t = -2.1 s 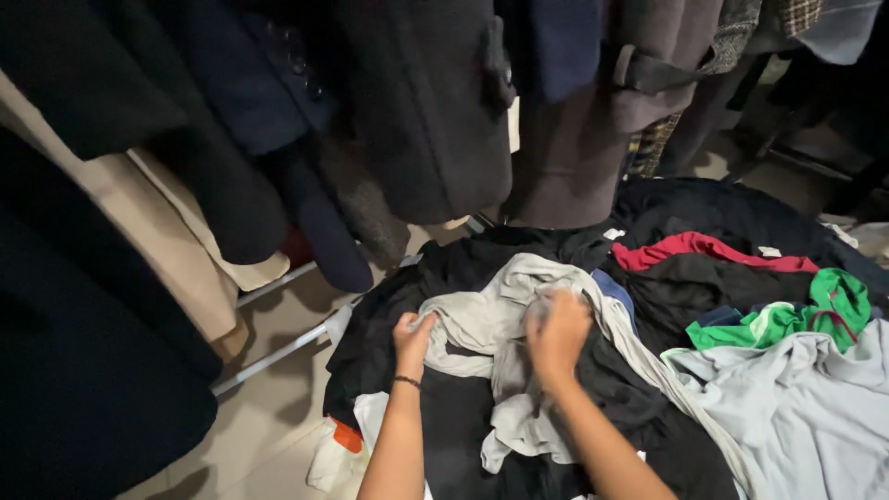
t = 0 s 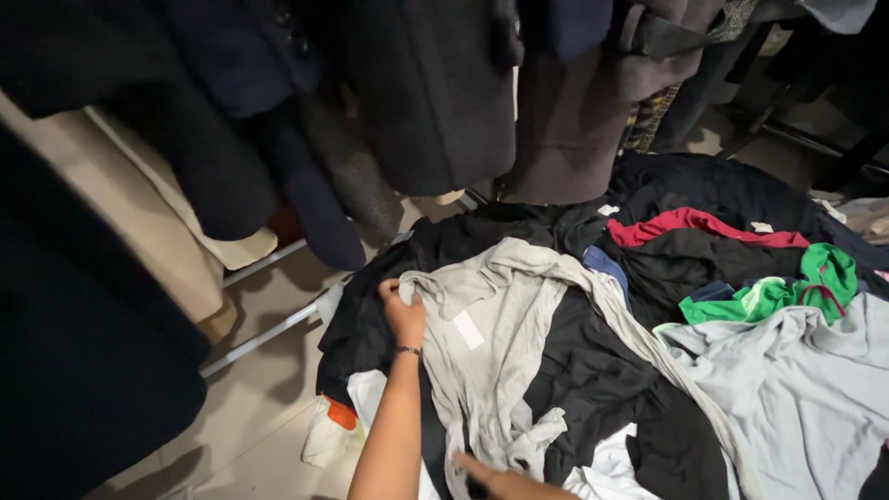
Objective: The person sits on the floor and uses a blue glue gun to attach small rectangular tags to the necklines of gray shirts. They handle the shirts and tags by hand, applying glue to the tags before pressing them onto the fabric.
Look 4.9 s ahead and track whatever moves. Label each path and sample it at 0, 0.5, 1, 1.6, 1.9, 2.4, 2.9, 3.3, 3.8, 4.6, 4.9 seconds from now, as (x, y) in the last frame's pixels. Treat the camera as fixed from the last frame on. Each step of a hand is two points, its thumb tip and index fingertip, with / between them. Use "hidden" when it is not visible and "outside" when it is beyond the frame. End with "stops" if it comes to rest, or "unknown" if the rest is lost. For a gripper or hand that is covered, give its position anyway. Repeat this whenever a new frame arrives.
heather gray long-sleeve shirt: (489, 340) (489, 343) (481, 334) (480, 334) (481, 333) (476, 331) (483, 328) (480, 330) (501, 335) (523, 350) (521, 348)
black garment: (611, 389) (611, 389) (638, 389) (654, 406) (740, 388) stops
left hand: (413, 293)/(398, 283) (498, 309)/(502, 291) (556, 302)/(526, 288) (538, 265)/(537, 267) (550, 278)/(540, 287) (543, 277)/(534, 248) (575, 254)/(536, 227) (550, 262)/(535, 241) (554, 293)/(534, 248) (560, 426)/(543, 371) (523, 441)/(525, 430)
right hand: (461, 478)/(456, 449) (538, 401)/(552, 379) (569, 380)/(585, 386) (709, 380)/(710, 385) (541, 405)/(567, 367) (538, 396)/(561, 371) (534, 356)/(560, 327) (543, 347)/(538, 350) (572, 364)/(578, 350) (565, 372)/(560, 344) (569, 372)/(561, 346)

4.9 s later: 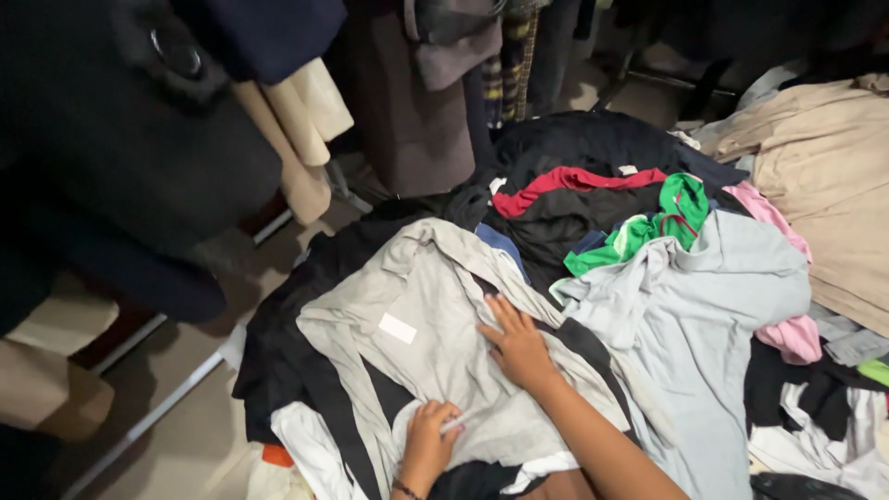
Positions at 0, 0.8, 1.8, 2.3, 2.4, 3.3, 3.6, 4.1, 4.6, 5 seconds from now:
heather gray long-sleeve shirt: (442, 340) (454, 353) (446, 359) (435, 343) (427, 345) (427, 344) (428, 341) (440, 356) stops
left hand: (461, 429)/(461, 418) (383, 355)/(390, 323) (420, 364)/(420, 349) (373, 309)/(357, 279) (347, 294)/(337, 278) (519, 390)/(488, 354) (499, 414)/(477, 381) (511, 469)/(490, 422) outside outside
right hand: (492, 350)/(478, 328) (433, 483)/(441, 488) (456, 379)/(448, 371) (421, 252)/(413, 216) (431, 236)/(423, 213) (489, 354)/(476, 337) (521, 357)/(511, 334) (530, 454)/(512, 433) outside/(608, 499) outside

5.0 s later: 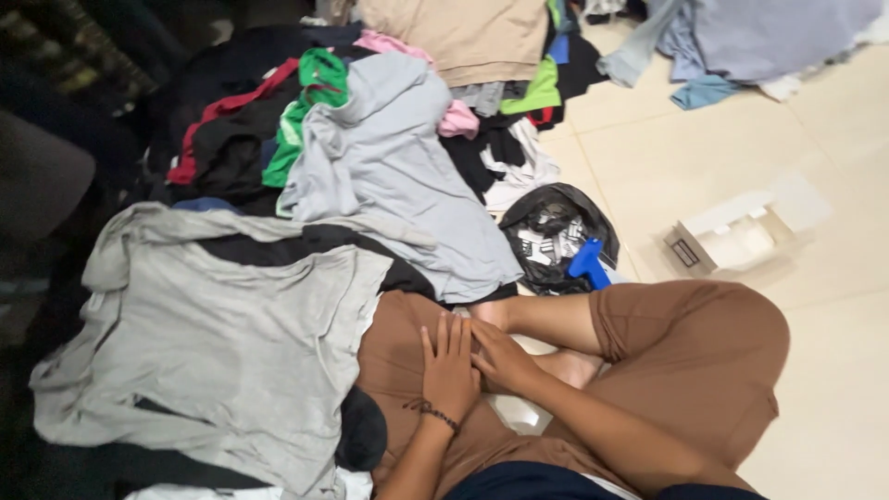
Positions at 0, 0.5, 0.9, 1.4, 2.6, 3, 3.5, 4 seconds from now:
light blue-gray shirt: (389, 167) (389, 167) (389, 167) (389, 167) (389, 167) (389, 167) (385, 161) (414, 181)
left hand: (474, 366)/(468, 317) (496, 342)/(492, 335) (473, 293)/(476, 284) (440, 259)/(438, 247) (504, 267)/(505, 264) (469, 264)/(480, 254) (461, 256)/(463, 245) (529, 317)/(531, 320)
right hand: (465, 353)/(460, 318) (509, 314)/(503, 304) (496, 279)/(488, 268) (465, 253)/(467, 250) (508, 263)/(511, 261) (482, 270)/(489, 240) (489, 264)/(489, 262) (494, 250)/(486, 246)

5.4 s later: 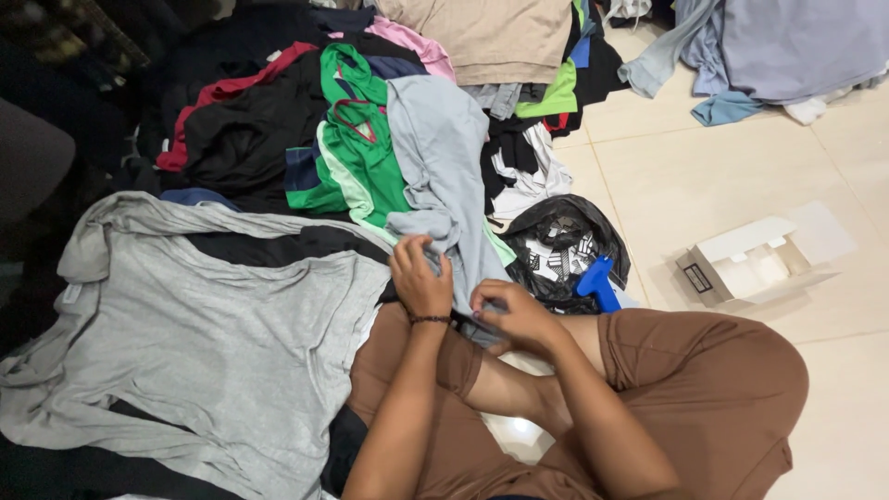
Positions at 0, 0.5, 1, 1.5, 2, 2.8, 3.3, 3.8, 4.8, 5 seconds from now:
light blue-gray shirt: (444, 201) (450, 215) (478, 297) (473, 310) (485, 295) (459, 310) (498, 323) (495, 322) (505, 320) (506, 319)
left hand: (441, 258)/(428, 241) (442, 279)/(445, 269) (404, 312)/(426, 306) (372, 296)/(401, 311) (489, 312)/(484, 293) (365, 316)/(383, 309) (453, 315)/(477, 275) (448, 305)/(466, 274) (528, 294)/(531, 291) (529, 301)/(530, 300)
right hand: (474, 316)/(479, 314) (495, 278)/(490, 263) (499, 298)/(508, 291) (527, 296)/(547, 310) (506, 317)/(509, 310) (516, 313)/(536, 311) (523, 334)/(512, 316) (519, 315)/(515, 308) (541, 295)/(533, 285) (532, 298)/(528, 292)

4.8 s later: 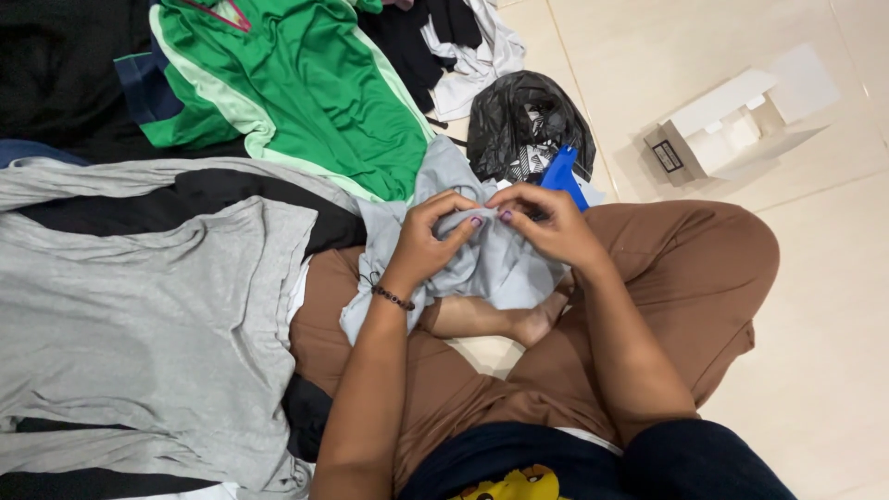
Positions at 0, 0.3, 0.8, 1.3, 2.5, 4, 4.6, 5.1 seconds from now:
black-and-white striped tag: hidden hidden hidden hidden hidden (522, 171) (491, 252) (479, 253)
left hand: (482, 216)/(485, 211) (484, 224)/(485, 222) (484, 224)/(488, 218) (483, 221)/(484, 216) (468, 213)/(472, 209) (459, 214)/(464, 209) (468, 233)/(477, 218) (472, 232)/(480, 226)
right hand: (497, 213)/(486, 202) (488, 220)/(481, 213) (515, 198)/(510, 193) (623, 496)/(646, 487) (509, 169)/(518, 170) (537, 183)/(527, 150) (482, 245)/(474, 196) (481, 241)/(478, 220)

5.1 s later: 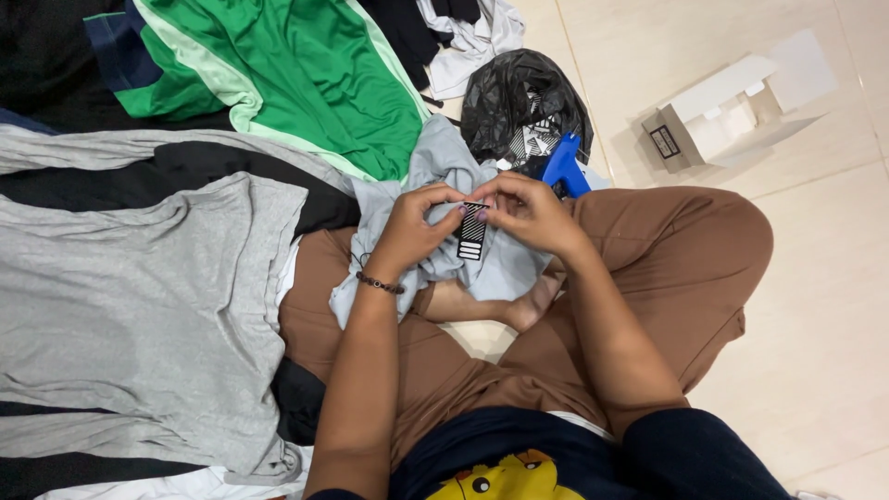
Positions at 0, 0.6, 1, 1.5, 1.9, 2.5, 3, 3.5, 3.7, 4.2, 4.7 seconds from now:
black-and-white striped tag: (472, 232) (468, 233) (466, 228) (467, 222) (466, 222) (465, 222) (454, 215) stops
blue tagging gun: (564, 162) (564, 162) (564, 162) (562, 157) (571, 150) (567, 179) (508, 205) (504, 206) (503, 209) (490, 216) (491, 216)
left hand: (466, 210)/(474, 204) (464, 211)/(468, 197) (463, 205)/(466, 195) (460, 198)/(467, 187) (458, 198)/(466, 188) (456, 198)/(464, 188) (444, 191)/(444, 178) (437, 188)/(438, 175) (443, 188)/(444, 177) (437, 187)/(441, 179) (442, 191)/(445, 184)
right hand: (474, 220)/(473, 198) (472, 214)/(476, 202) (498, 191)/(502, 183) (560, 187)/(578, 161) (560, 174)/(580, 148) (511, 199)/(539, 153) (502, 229)/(493, 207) (488, 229)/(487, 202) (480, 228)/(477, 208) (463, 221)/(466, 215) (455, 217)/(466, 207)

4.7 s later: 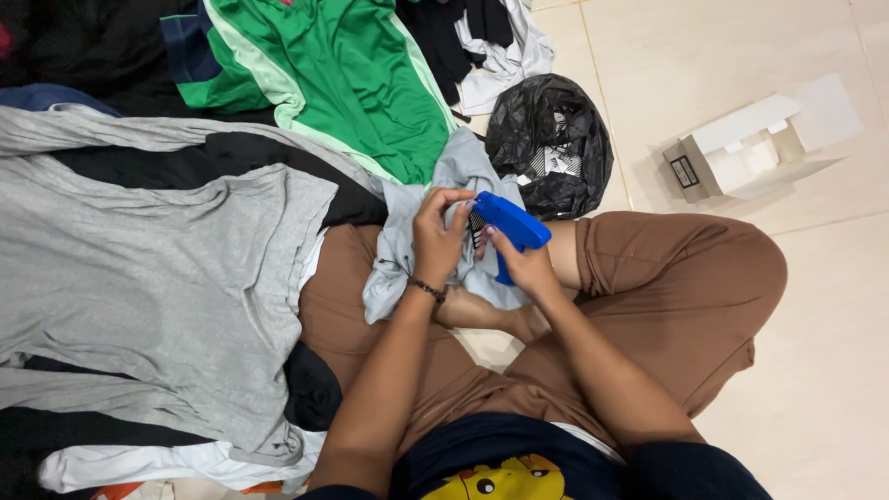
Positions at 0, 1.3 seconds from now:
blue tagging gun: (511, 225) (523, 248)
left hand: (465, 202)/(470, 195) (483, 237)/(480, 220)
right hand: (476, 227)/(487, 219) (496, 249)/(497, 245)

